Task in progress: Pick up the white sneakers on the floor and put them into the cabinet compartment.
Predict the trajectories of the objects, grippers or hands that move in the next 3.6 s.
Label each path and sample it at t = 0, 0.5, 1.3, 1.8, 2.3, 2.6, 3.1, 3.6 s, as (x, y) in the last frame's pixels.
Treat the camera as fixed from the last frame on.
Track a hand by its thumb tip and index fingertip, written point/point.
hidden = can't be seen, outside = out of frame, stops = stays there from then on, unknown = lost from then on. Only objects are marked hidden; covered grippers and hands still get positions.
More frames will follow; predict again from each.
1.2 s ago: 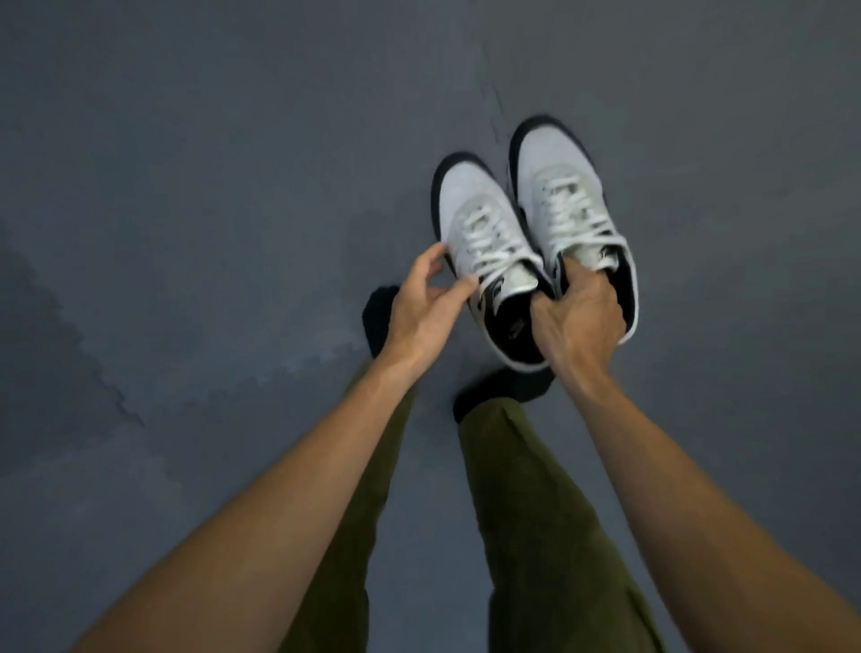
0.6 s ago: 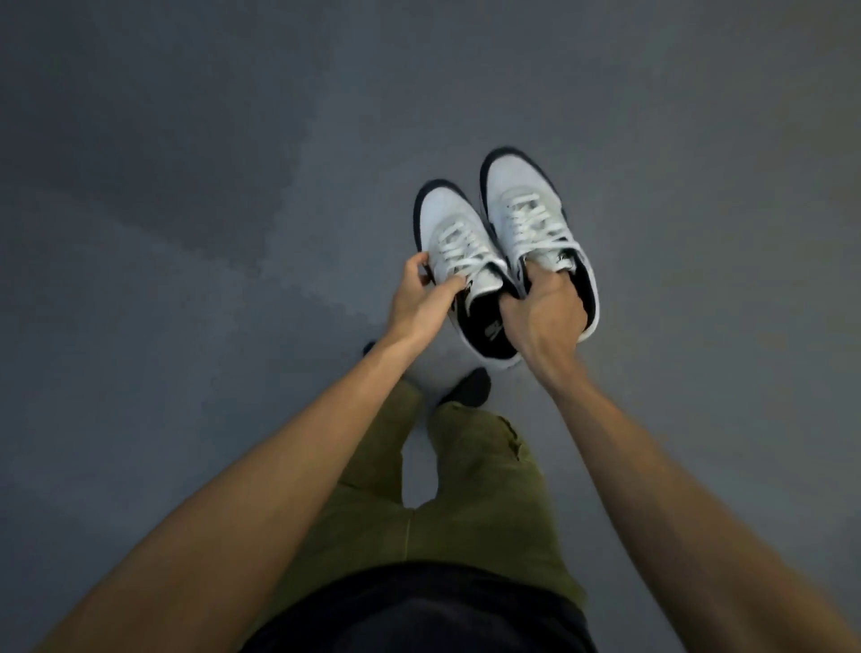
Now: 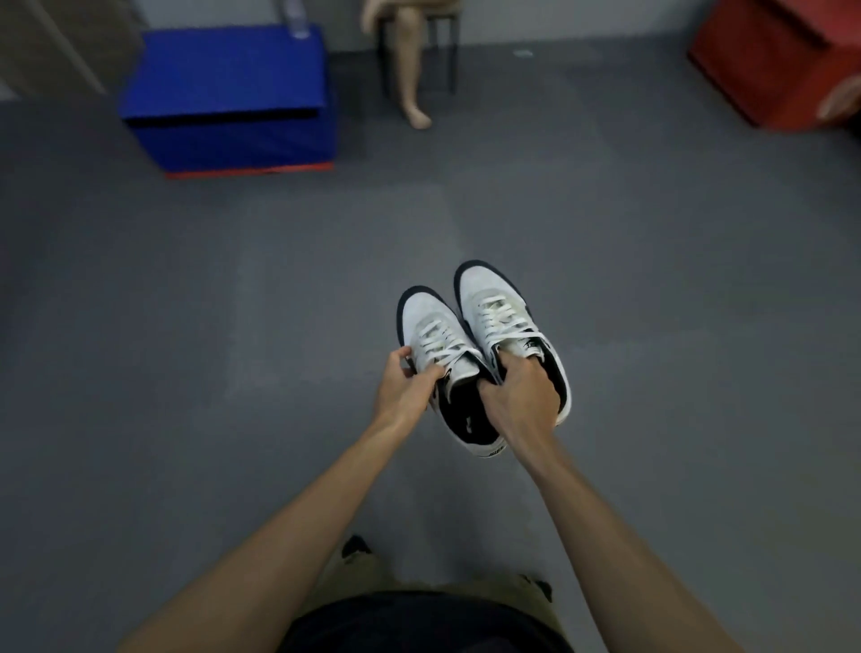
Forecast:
pair of white sneakers: (484, 354) (196, 256) outside outside outside outside outside outside
left hand: (430, 364)/(407, 345) (149, 265)/(144, 274) outside outside outside outside outside outside
right hand: (474, 378)/(482, 380) (203, 268)/(212, 271) outside outside outside outside outside outside

